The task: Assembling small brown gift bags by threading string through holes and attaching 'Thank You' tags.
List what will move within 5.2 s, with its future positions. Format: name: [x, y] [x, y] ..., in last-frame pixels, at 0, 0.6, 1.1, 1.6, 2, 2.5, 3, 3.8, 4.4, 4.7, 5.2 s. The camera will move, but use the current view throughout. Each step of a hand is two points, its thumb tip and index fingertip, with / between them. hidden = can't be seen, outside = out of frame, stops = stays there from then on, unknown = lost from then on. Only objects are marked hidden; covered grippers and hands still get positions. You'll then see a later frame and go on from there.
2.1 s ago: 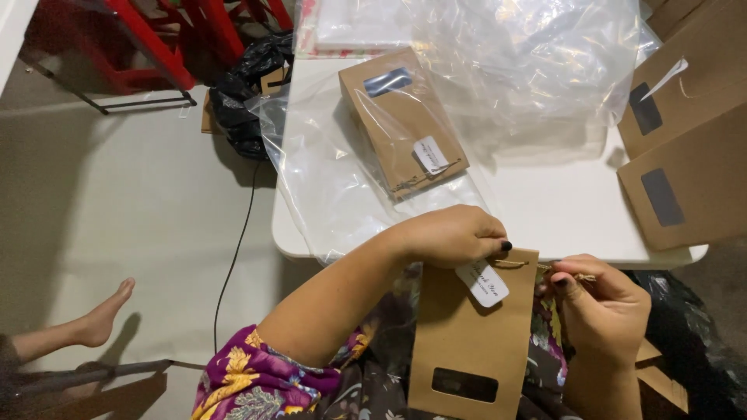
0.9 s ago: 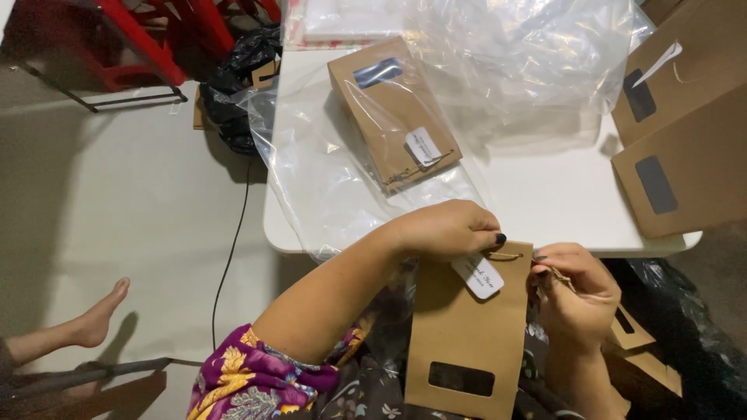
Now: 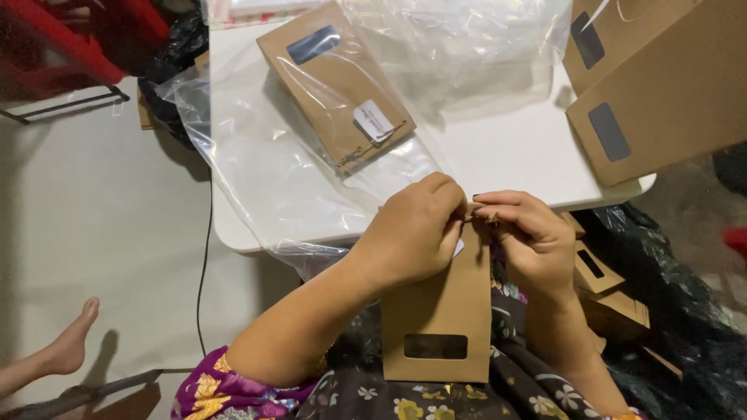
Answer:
brown gift bag with window and tag: [439, 299] [444, 301] [439, 305] [439, 304] [440, 300] [442, 301] [459, 295] [490, 234] [539, 217] [564, 214] [582, 245]
clear plastic packing bag: [309, 157] [309, 157] [309, 157] [309, 157] [309, 157] [309, 157] [309, 157] [309, 157] [325, 162] [333, 163] [328, 168]
left hand: [454, 217]/[458, 217] [454, 220]/[451, 221] [445, 221]/[452, 226] [442, 225]/[449, 228] [442, 227]/[447, 229] [451, 222]/[459, 224] [451, 210]/[448, 176] [340, 196]/[322, 158] [329, 154]/[291, 129] [358, 193]/[324, 146] [382, 288]/[380, 288]
right hand: [485, 216]/[478, 214] [478, 211]/[486, 210] [468, 224]/[463, 220] [478, 216]/[466, 214] [462, 230]/[475, 224] [483, 240]/[485, 240] [521, 214]/[506, 226] [574, 251]/[547, 230] [615, 253]/[592, 226] [641, 267]/[622, 220] [667, 291]/[640, 250]

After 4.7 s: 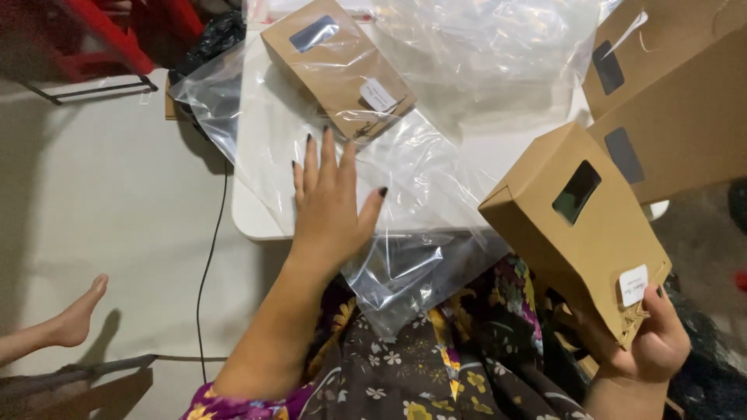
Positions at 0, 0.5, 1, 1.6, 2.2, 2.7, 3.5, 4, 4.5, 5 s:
brown gift bag with window and tag: [578, 228] [593, 260] [513, 287] [416, 233] [318, 174] [276, 121] [268, 105] stops
clear plastic packing bag: [356, 161] [362, 168] [352, 181] [337, 182] [329, 171] [337, 168] [350, 160] [356, 163] [368, 168] [361, 155]
left hand: [378, 190]/[350, 142] [394, 282]/[393, 281] [409, 284]/[411, 269] [439, 298]/[445, 277] [440, 294]/[449, 279] [460, 321]/[468, 313] [359, 209]/[353, 186] [346, 190]/[347, 180] [393, 182]/[398, 159] [379, 167]/[379, 138]
right hand: [651, 286]/[634, 240] [675, 314]/[650, 273] [592, 310]/[575, 288] [493, 266]/[479, 248] [390, 225]/[375, 206] [333, 168]/[319, 166] [369, 180]/[362, 158] [495, 245]/[494, 229] [542, 257]/[506, 248] [643, 230]/[668, 236]

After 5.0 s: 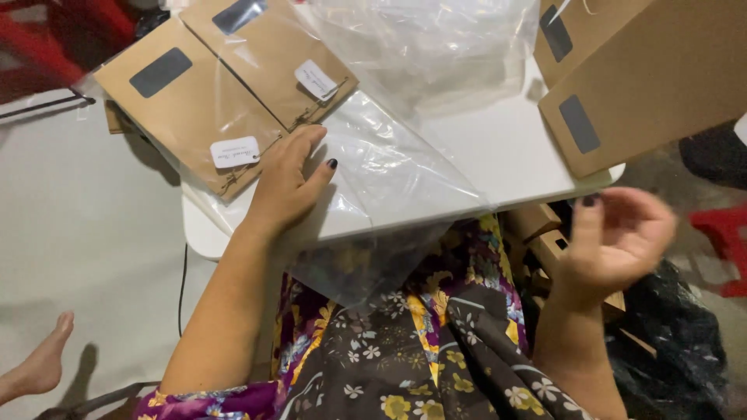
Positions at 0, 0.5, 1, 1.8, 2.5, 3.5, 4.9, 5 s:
brown gift bag with window and tag: [645, 79] [653, 92] [478, 242] [447, 284] [481, 269] [457, 279] stops
left hand: [328, 163]/[324, 131] [361, 197]/[359, 159] [400, 215]/[393, 183] [385, 230]/[387, 218] [273, 210]/[270, 205] [399, 273]/[398, 231] [356, 232]/[366, 234] [339, 225]/[349, 235]
right hand: [592, 196]/[616, 200] [615, 163]/[699, 153] [517, 272]/[511, 227] [481, 275]/[478, 236] [513, 274]/[515, 236] [487, 295]/[496, 246] [488, 287]/[492, 247] [485, 293]/[493, 247]

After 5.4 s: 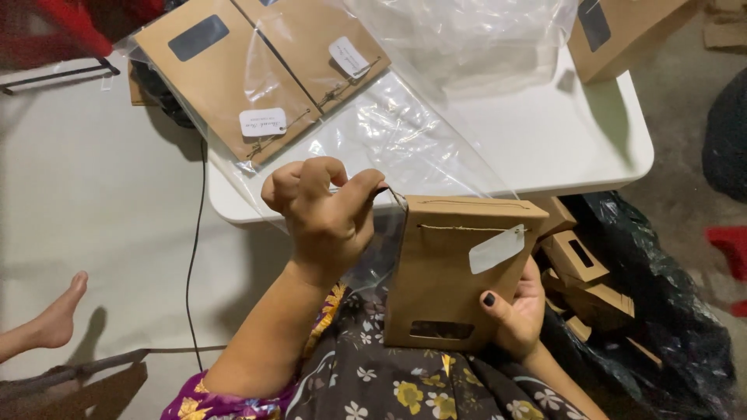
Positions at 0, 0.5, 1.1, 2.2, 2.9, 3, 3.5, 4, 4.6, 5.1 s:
brown gift bag with window and tag: [459, 273] [473, 278] [460, 275] [461, 275] [458, 274] [458, 274] [470, 270] [523, 262] [541, 275] [518, 318]
left hand: [347, 191]/[378, 185] [375, 213]/[376, 232] [442, 227]/[438, 187] [433, 201]/[433, 214] [435, 205]/[435, 219] [432, 205]/[432, 219] [403, 201]/[412, 197] [369, 226]/[390, 208] [324, 191]/[346, 174] [402, 146]/[400, 151]
right hand: [490, 296]/[500, 250] [509, 289]/[510, 248] [492, 291]/[497, 259] [490, 254]/[542, 215] [491, 254]/[483, 246] [480, 263]/[477, 244] [545, 210]/[528, 206] [605, 200]/[591, 206] [613, 203]/[595, 217] [627, 228]/[583, 247]

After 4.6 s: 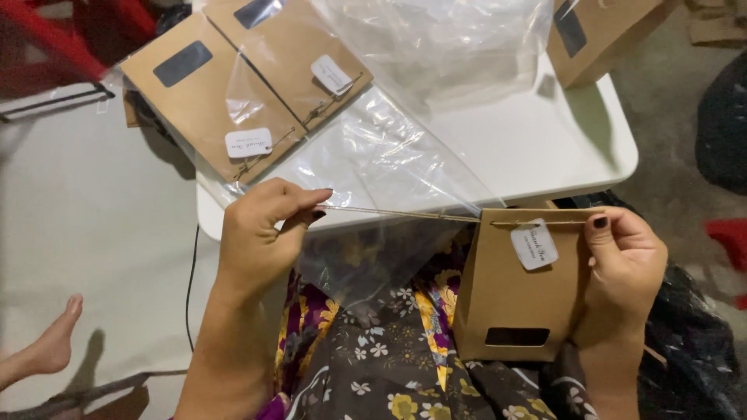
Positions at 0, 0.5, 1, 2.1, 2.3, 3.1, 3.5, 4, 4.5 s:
brown gift bag with window and tag: [525, 283] [502, 328] [458, 331] [433, 291] [435, 291] [430, 289] [427, 288] [426, 288] [435, 284]
left hand: [308, 208]/[328, 192] [383, 161]/[381, 165] [494, 216]/[501, 213] [412, 214]/[433, 210] [412, 214]/[435, 209] [403, 214]/[426, 208] [397, 211]/[422, 206] [400, 210]/[420, 205] [433, 210]/[444, 186]
right hand: [594, 208]/[579, 221] [601, 235]/[563, 255] [531, 230]/[504, 243] [486, 226]/[477, 247] [488, 227]/[483, 235] [479, 221]/[479, 216] [486, 227]/[497, 232] [465, 221]/[469, 222] [484, 205]/[465, 211]

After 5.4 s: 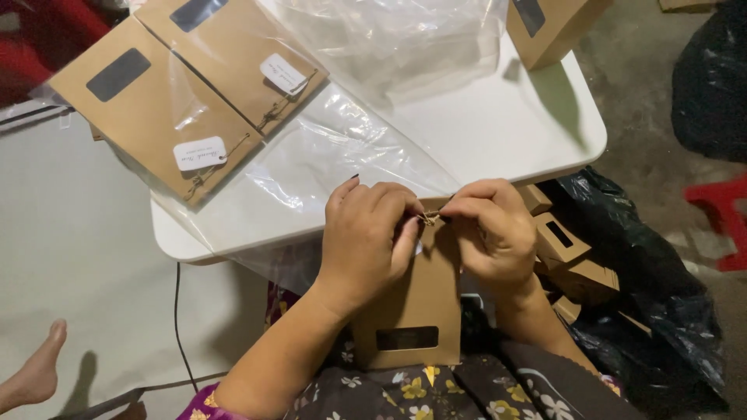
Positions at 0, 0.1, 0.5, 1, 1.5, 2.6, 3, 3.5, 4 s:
brown gift bag with window and tag: [409, 291] [409, 291] [409, 294] [404, 295] [405, 298] [404, 301] [412, 303] [528, 213] [545, 206]
left hand: [417, 220]/[418, 215] [415, 220]/[415, 216] [418, 224]/[413, 226] [411, 224]/[406, 228] [418, 224]/[410, 229] [411, 234]/[406, 232] [429, 234]/[421, 199] [362, 230]/[354, 204] [374, 250]/[379, 240]
right hand: [454, 204]/[442, 214] [449, 200]/[441, 208] [442, 205]/[439, 202] [431, 214]/[417, 214] [417, 241]/[435, 228] [443, 239]/[443, 241] [447, 219]/[448, 197] [619, 182]/[612, 189] [619, 219]/[600, 207]

